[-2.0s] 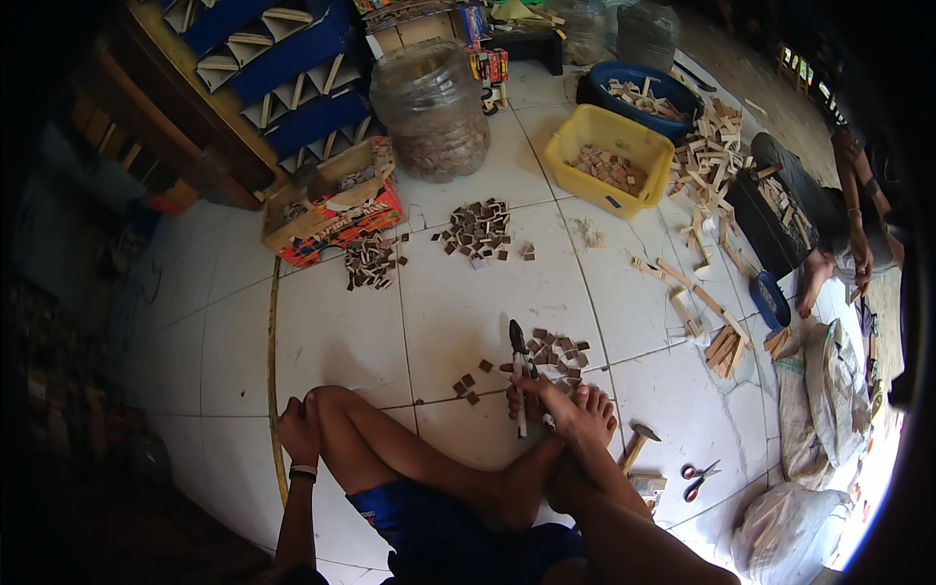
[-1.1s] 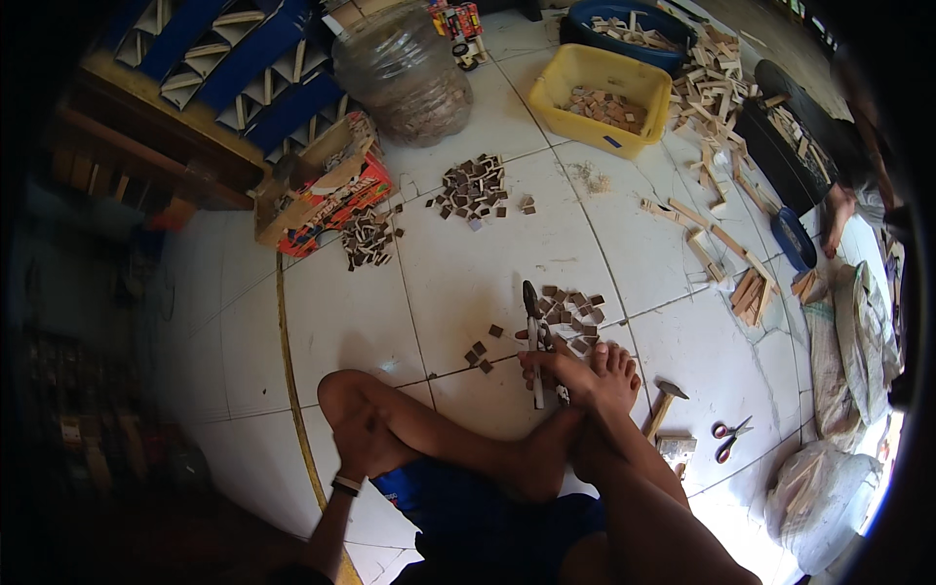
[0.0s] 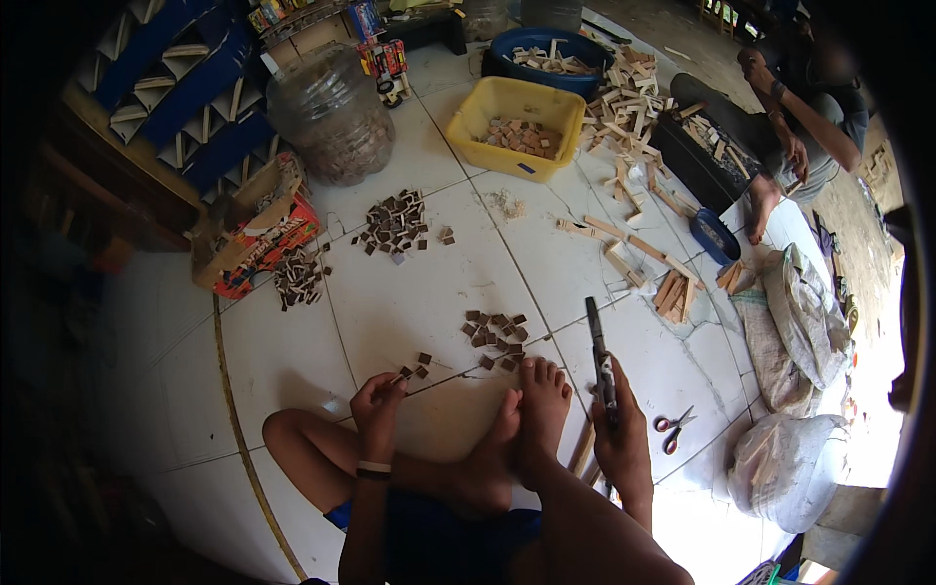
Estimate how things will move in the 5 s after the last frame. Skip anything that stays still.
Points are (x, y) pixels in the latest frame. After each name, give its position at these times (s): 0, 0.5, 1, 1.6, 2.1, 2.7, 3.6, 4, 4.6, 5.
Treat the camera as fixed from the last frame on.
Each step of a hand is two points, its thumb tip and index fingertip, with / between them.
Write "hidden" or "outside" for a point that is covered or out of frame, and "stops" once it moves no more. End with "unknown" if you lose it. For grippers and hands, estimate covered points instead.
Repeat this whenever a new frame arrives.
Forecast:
pliers with white-wrapped handles: (603, 361) (493, 372) (506, 370) (516, 383) (521, 381) (527, 379) (523, 370) (457, 375) (406, 359) (421, 357)
small brown square tile with wire: (396, 380) (430, 321) (443, 330) (459, 339) (462, 339) (460, 343) (452, 333) (400, 329) (352, 320) (366, 318)
left hand: (404, 384)/(395, 372) (423, 323)/(423, 314) (443, 335)/(442, 325) (462, 343)/(456, 337) (463, 343)/(462, 336) (471, 341)/(467, 340) (459, 330)/(458, 327) (409, 336)/(396, 302) (361, 323)/(353, 309) (372, 319)/(365, 308)
right hand: (599, 412)/(612, 361) (524, 419)/(507, 361) (533, 417)/(517, 359) (529, 427)/(522, 367) (539, 427)/(528, 370) (536, 423)/(532, 368) (521, 417)/(527, 362) (463, 431)/(463, 370) (447, 404)/(413, 342) (457, 397)/(427, 339)

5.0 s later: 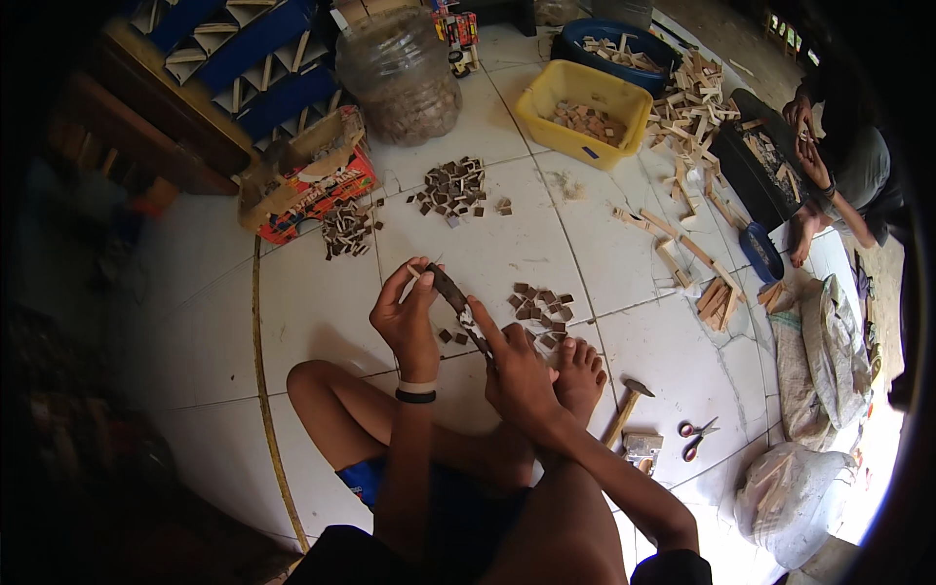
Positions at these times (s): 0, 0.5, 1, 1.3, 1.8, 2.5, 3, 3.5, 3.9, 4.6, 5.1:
pliers with white-wrapped handles: (467, 319) (493, 316) (494, 328) (498, 325) (494, 331) (497, 344) (506, 335) (512, 334) (517, 331) (517, 337) (513, 340)
small brown square tile with wire: (417, 272) (412, 276) (409, 282) (432, 284) (443, 291) (445, 305) (448, 303) (458, 298) (452, 285) (421, 290) (428, 294)
left hand: (424, 273)/(418, 262) (412, 279)/(420, 273) (419, 288)/(414, 272) (442, 293)/(428, 276) (446, 300)/(433, 283) (444, 314)/(436, 294) (441, 309)/(434, 291) (447, 307)/(445, 289) (451, 296)/(444, 277) (431, 303)/(424, 281) (438, 308)/(430, 285)
right hand: (495, 366)/(476, 301) (512, 354)/(499, 297) (524, 368)/(497, 310) (513, 370)/(503, 312) (511, 372)/(500, 317) (525, 379)/(509, 325) (510, 378)/(510, 322) (518, 378)/(523, 326) (517, 378)/(528, 323) (523, 377)/(521, 325) (518, 379)/(520, 329)

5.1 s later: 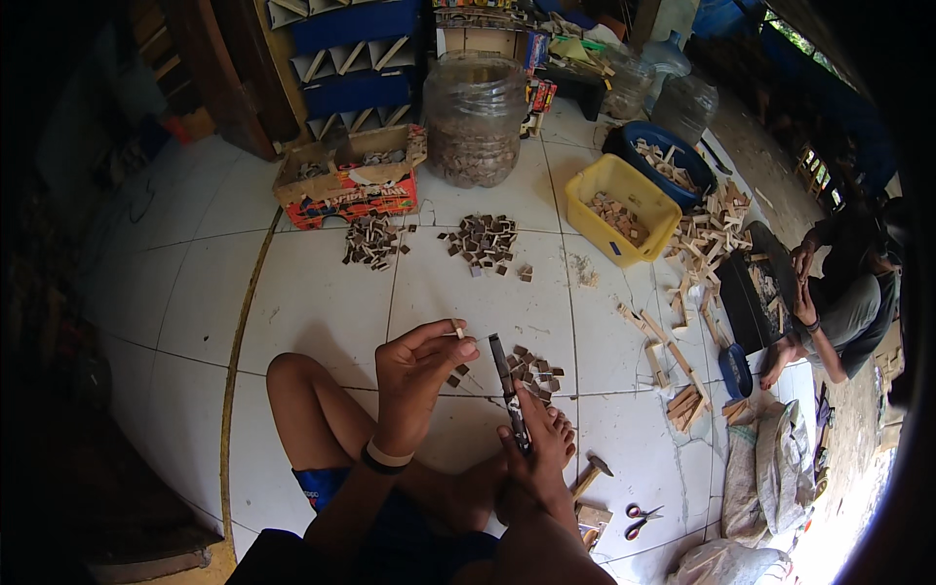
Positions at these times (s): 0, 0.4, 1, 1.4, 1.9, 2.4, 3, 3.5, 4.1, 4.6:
left hand: (467, 348)/(462, 324) (469, 349)/(465, 328) (465, 345)/(459, 322) (471, 346)/(468, 326) (470, 342)/(469, 320) (483, 339)/(475, 307) (489, 341)/(500, 318) (462, 325)/(479, 323) (445, 322)/(458, 303) (480, 342)/(485, 323)
right hand: (503, 431)/(520, 387) (502, 432)/(518, 385) (499, 431)/(516, 380) (502, 433)/(518, 382) (503, 430)/(517, 380) (502, 431)/(517, 380) (488, 460)/(498, 396) (489, 457)/(507, 398) (498, 443)/(515, 387) (492, 441)/(505, 383)

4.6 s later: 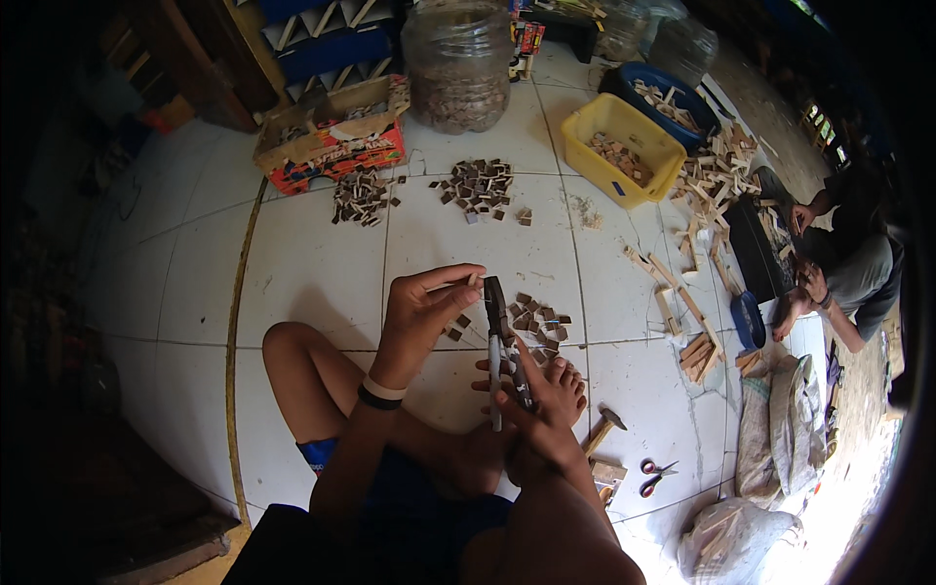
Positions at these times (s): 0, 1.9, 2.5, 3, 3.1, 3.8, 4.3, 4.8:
small brown square tile with wire: (437, 329) (437, 329) (429, 284) (452, 284) (454, 284) (460, 290) stops
left hand: (477, 291)/(482, 270) (394, 313)/(385, 297) (427, 291)/(430, 285) (453, 292)/(452, 276) (457, 293)/(454, 276) stops
right hand: (497, 398)/(508, 334) (508, 374)/(528, 357) (499, 377)/(496, 365) (488, 395)/(487, 371) (486, 395)/(484, 371) (485, 392)/(478, 372) (488, 391)/(489, 370) (494, 386)/(497, 337)

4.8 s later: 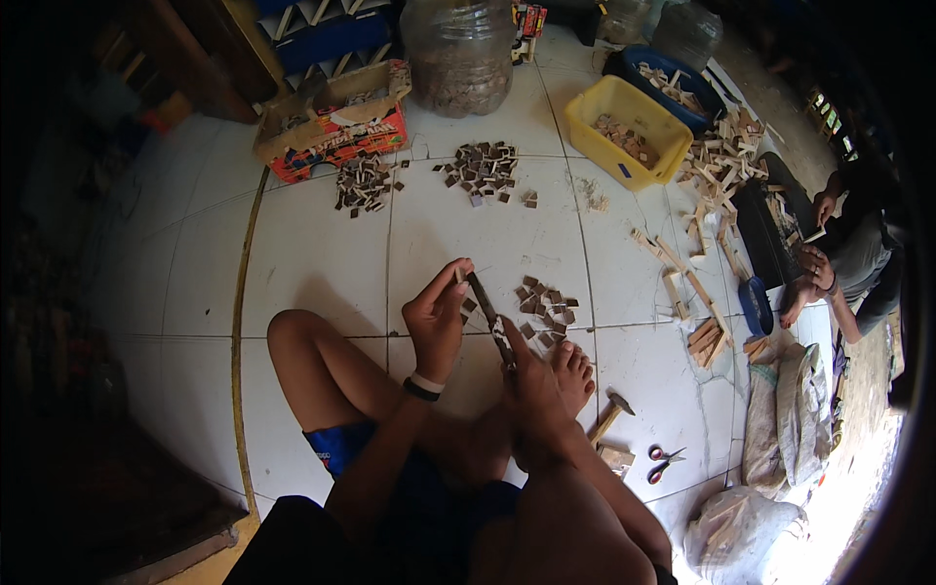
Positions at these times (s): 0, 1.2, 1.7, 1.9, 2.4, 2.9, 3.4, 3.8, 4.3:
pliers with white-wrapped handles: (494, 325) (491, 326) (493, 325) (493, 325) (491, 322) (521, 319) (502, 326) stops
small brown square tile with wire: (459, 273) (449, 270) (455, 269) (457, 270) (453, 273) (438, 253) (442, 267) stops
left hand: (460, 283)/(461, 261) (449, 278)/(445, 258) (456, 278)/(452, 258) (459, 280)/(454, 258) (455, 283)/(451, 261) (433, 254)/(441, 246) (442, 271)/(449, 263) stops
right hand: (501, 371)/(504, 321) (493, 369)/(499, 312) (496, 364)/(502, 309) (495, 367)/(502, 313) (515, 371)/(500, 310) (527, 358)/(530, 307) (523, 368)/(508, 312) (512, 363)/(508, 314) (512, 369)/(507, 315)

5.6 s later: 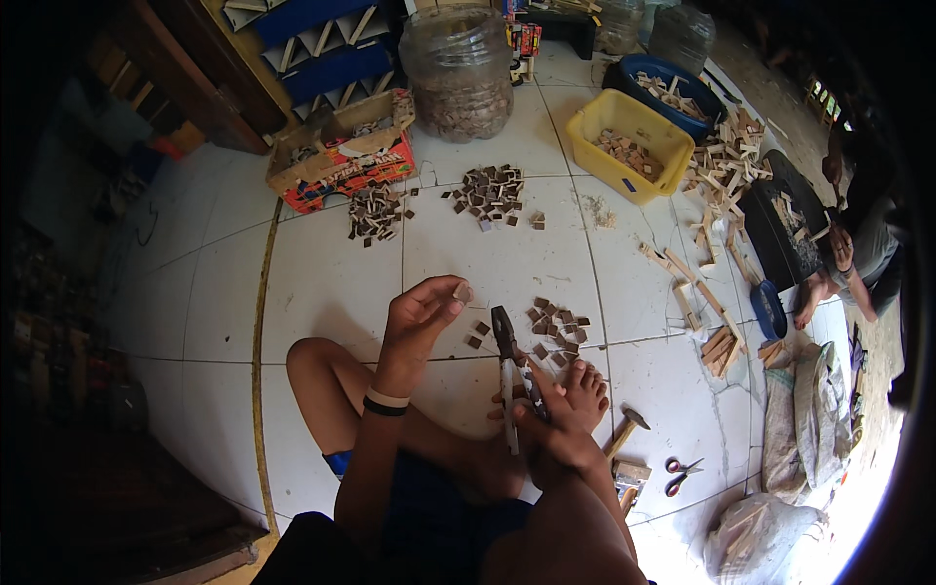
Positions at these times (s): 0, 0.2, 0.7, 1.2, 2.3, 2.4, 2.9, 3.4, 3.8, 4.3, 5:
pliers with white-wrapped handles: (512, 369) (517, 364) (513, 364) (514, 363) (506, 359) (508, 352) (634, 400) (607, 416) (604, 424) stops
small wooden-handled hammer: (624, 434) (624, 434) (624, 434) (624, 434) (624, 434) (624, 434) (624, 434) (624, 434) (624, 434) (637, 416) (702, 368)
small brown square tile with wire: (461, 292) (477, 305) (482, 310) (486, 314) (472, 319) (468, 317) (494, 307) (525, 314) (573, 333) (605, 366) (586, 374)
left hand: (462, 305)/(467, 285) (473, 314)/(476, 294) (481, 320)/(485, 304) (483, 324)/(487, 304) (470, 328)/(474, 308) (467, 328)/(471, 307) (495, 312)/(497, 299) (528, 313)/(524, 293) (589, 345)/(576, 332) (604, 372)/(602, 363) (586, 370)/(588, 364)
right hand: (523, 410)/(527, 357) (516, 406)/(526, 358) (516, 409)/(522, 352) (513, 411)/(519, 358) (499, 403)/(515, 397) (515, 393)/(533, 380) (626, 402)/(618, 400) (573, 418)/(596, 392) (601, 427)/(618, 399) (623, 445)/(644, 425) (672, 424)/(699, 421)

